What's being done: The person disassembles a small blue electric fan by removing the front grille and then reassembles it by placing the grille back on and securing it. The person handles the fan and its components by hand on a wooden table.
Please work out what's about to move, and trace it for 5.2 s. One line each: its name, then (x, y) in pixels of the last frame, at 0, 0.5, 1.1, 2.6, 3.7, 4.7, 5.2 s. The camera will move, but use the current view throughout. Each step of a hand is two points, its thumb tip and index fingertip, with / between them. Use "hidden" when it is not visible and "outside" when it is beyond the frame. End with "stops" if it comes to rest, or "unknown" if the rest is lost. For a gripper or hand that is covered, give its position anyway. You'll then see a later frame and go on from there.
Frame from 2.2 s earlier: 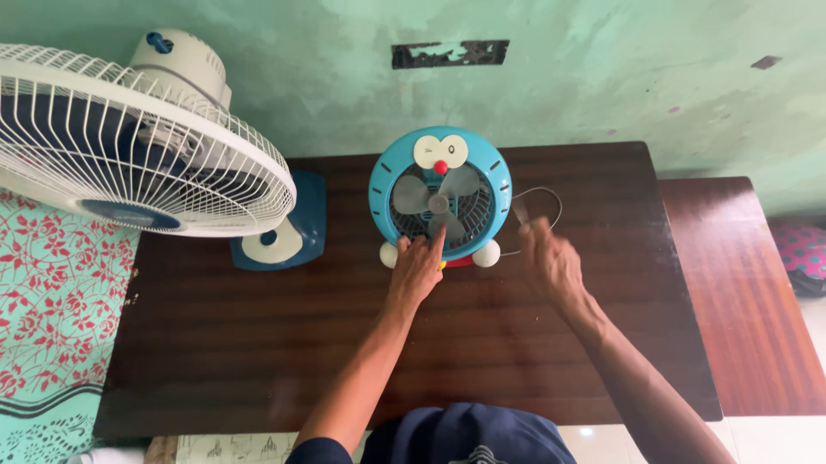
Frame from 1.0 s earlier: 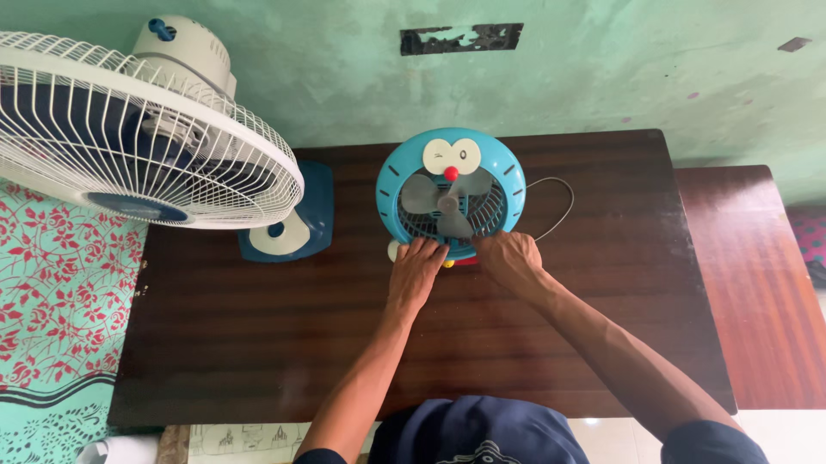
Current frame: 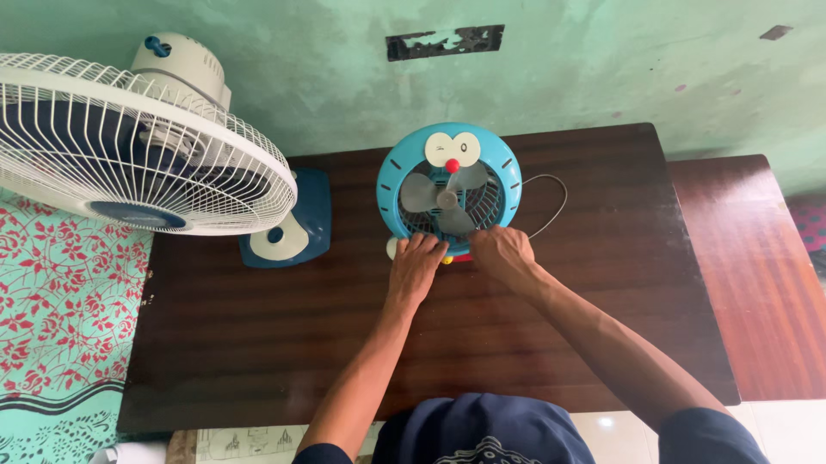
thin screwdriver with dark handle: (472, 236) (493, 229) (479, 189) (473, 207) (479, 206) (516, 191) (512, 193)
left hand: (435, 256)/(446, 241) (438, 255)/(447, 241) (435, 252)/(445, 239) (440, 256)/(449, 241) (425, 227)/(428, 236) (472, 227)/(438, 220) (470, 226)/(437, 218)
right hand: (479, 249)/(478, 248) (494, 240)/(499, 242) (489, 205)/(488, 193) (475, 211)/(488, 213) (478, 221)/(482, 221) (494, 204)/(506, 205) (495, 207)/(503, 207)

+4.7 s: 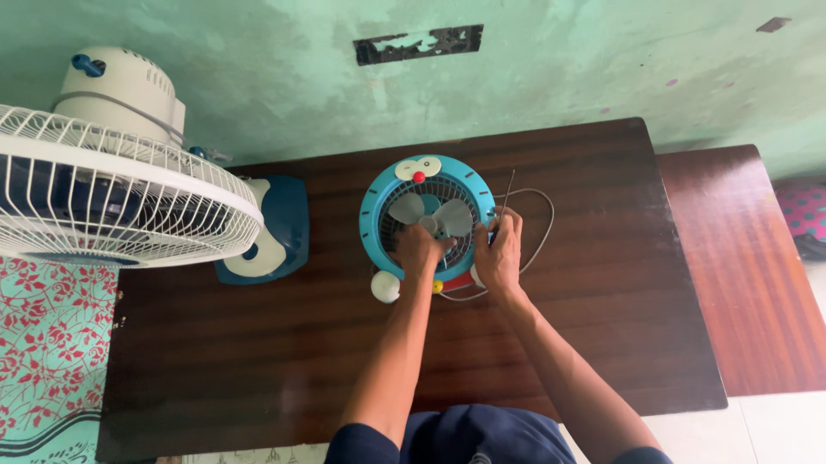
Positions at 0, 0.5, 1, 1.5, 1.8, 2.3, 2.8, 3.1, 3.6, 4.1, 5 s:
thin screwdriver with dark handle: (502, 210) (498, 212) (494, 212) (501, 216) (496, 233) (465, 233) (450, 231) (441, 229) (429, 230) (435, 226) (421, 250)
left hand: (458, 243)/(422, 237) (455, 243)/(420, 234) (455, 247)/(421, 231) (455, 249)/(421, 236) (449, 258)/(422, 249) (446, 254)/(413, 248) (444, 250)/(404, 239) (443, 247)/(401, 238) (442, 248)/(408, 235) (446, 248)/(409, 236) (400, 263)/(346, 248)
right hand: (479, 224)/(492, 225) (480, 227)/(489, 227) (481, 225)/(488, 225) (487, 226)/(496, 224) (492, 237)/(505, 231) (468, 237)/(464, 231) (464, 235)/(452, 229) (457, 228)/(447, 225) (447, 244)/(444, 235) (457, 230)/(454, 227) (425, 247)/(427, 247)

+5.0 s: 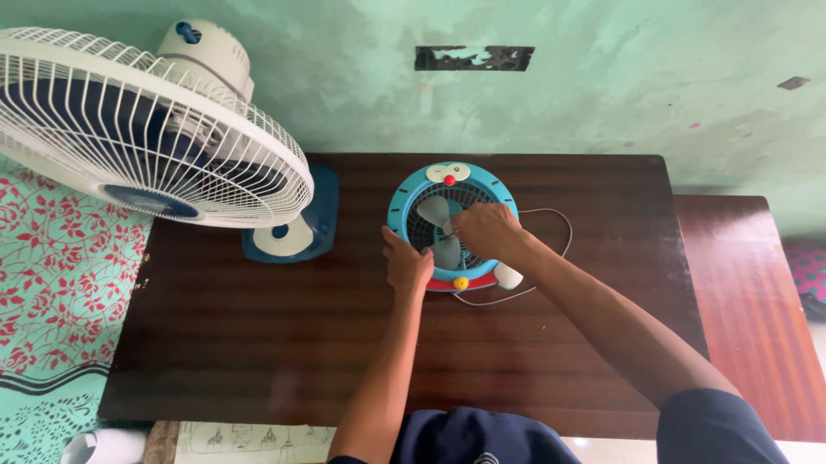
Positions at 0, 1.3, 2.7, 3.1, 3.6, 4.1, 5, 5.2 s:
thin screwdriver with dark handle: (456, 235) (451, 227) (450, 225) hidden hidden hidden (522, 224) (516, 209)
left hand: (431, 249)/(381, 228) (438, 250)/(386, 222) (433, 245)/(388, 219) (434, 244)/(388, 219) (434, 243)/(389, 218) (434, 242)/(389, 216) (446, 208)/(442, 203) (428, 217)/(413, 193)
right hand: (461, 232)/(461, 233) (467, 228)/(458, 225) (459, 223)/(467, 222) (457, 229)/(452, 225) (463, 224)/(460, 218) (465, 228)/(454, 217) (510, 236)/(526, 225) (508, 226)/(520, 222)

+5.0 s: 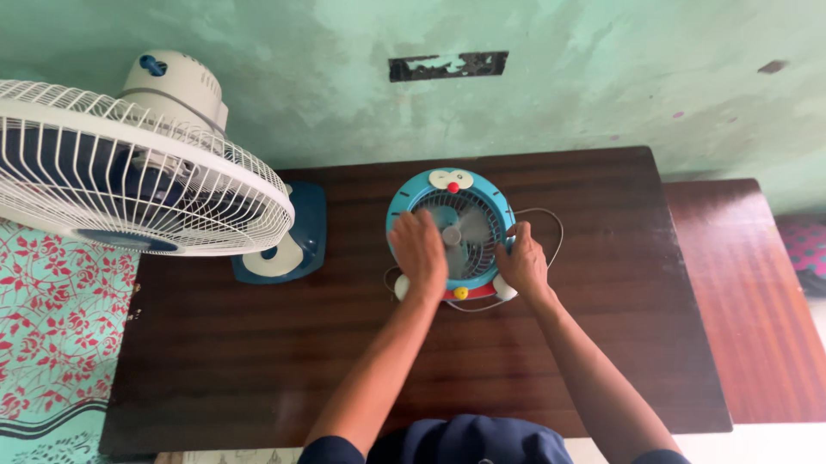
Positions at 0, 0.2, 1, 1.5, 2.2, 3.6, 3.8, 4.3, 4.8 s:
thin screwdriver with dark handle: (508, 232) (500, 218) (467, 212) (473, 200) (480, 183) (506, 224) stops
left hand: (429, 222)/(425, 216) (412, 232)/(394, 209) (412, 255)/(384, 220) (413, 255)/(387, 221) (433, 238)/(426, 210) (408, 223)/(408, 216) (411, 230)/(383, 212) (422, 219)/(423, 215) (455, 245)/(436, 224)
right hand: (497, 245)/(512, 232) (493, 235)/(505, 230) (473, 219)/(466, 210) (474, 216)/(467, 205) (489, 206)/(483, 197) (510, 250)/(501, 224) (512, 252)/(504, 220) (509, 250)/(501, 225) (506, 246)/(501, 220)

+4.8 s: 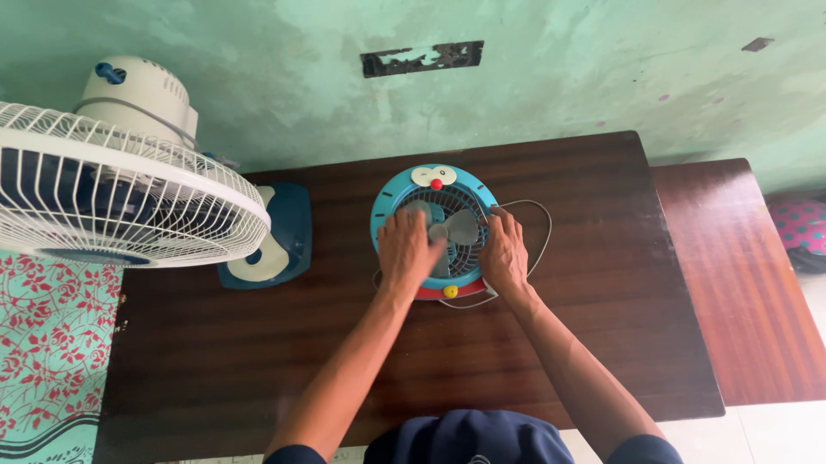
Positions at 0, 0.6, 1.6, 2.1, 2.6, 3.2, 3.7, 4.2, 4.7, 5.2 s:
small blue cartoon-face fan: (436, 229) (436, 228) (426, 233) (427, 233) (428, 234) (433, 230) (435, 223) (437, 248) (438, 270) (433, 282)
thin screwdriver with dark handle: (487, 218) (486, 218) hidden hidden (506, 177) (479, 196) (505, 192) (529, 222) (521, 241) (528, 273)
left hand: (441, 242)/(421, 222) (426, 250)/(415, 230) (381, 241)/(355, 230) (382, 238)/(356, 229) (385, 241)/(354, 227) (385, 222)/(380, 189) (391, 230)/(372, 230) (390, 267)/(372, 248) (400, 281)/(378, 244) (444, 287)/(428, 238)
right hand: (492, 241)/(485, 215) (492, 240)/(485, 214) (439, 221)/(412, 189) (439, 226)/(414, 194) (504, 195)/(496, 179) (486, 226)/(480, 191) (489, 220)/(500, 185) (507, 245)/(506, 216) (504, 260)/(499, 243) (526, 275)/(521, 270)

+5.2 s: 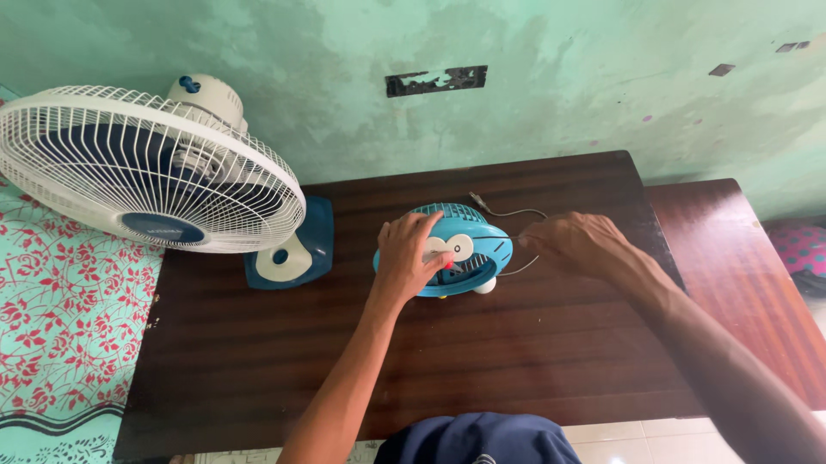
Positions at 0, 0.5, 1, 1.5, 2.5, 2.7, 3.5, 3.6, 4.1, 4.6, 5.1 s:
small blue cartoon-face fan: (444, 251) (435, 247) (434, 252) (430, 250) (439, 227) stops
thin screwdriver with dark handle: (527, 238) (520, 229) (520, 235) (524, 276) (509, 287) (507, 287) hidden hidden hidden hidden hidden
left hand: (454, 256)/(439, 213) (458, 252)/(445, 215) (456, 258)/(447, 222) (425, 197)/(373, 177) (429, 208)/(407, 187) (418, 203)/(401, 191) stops
right hand: (525, 239)/(520, 238) (503, 251)/(497, 242) (496, 254)/(491, 246) (495, 263)/(467, 258) (507, 248)/(501, 248) (482, 248)/(480, 243) (464, 250)/(462, 236) (462, 251)/(468, 234) (464, 241)/(471, 239) (459, 249)/(465, 235) (463, 249)/(461, 238)

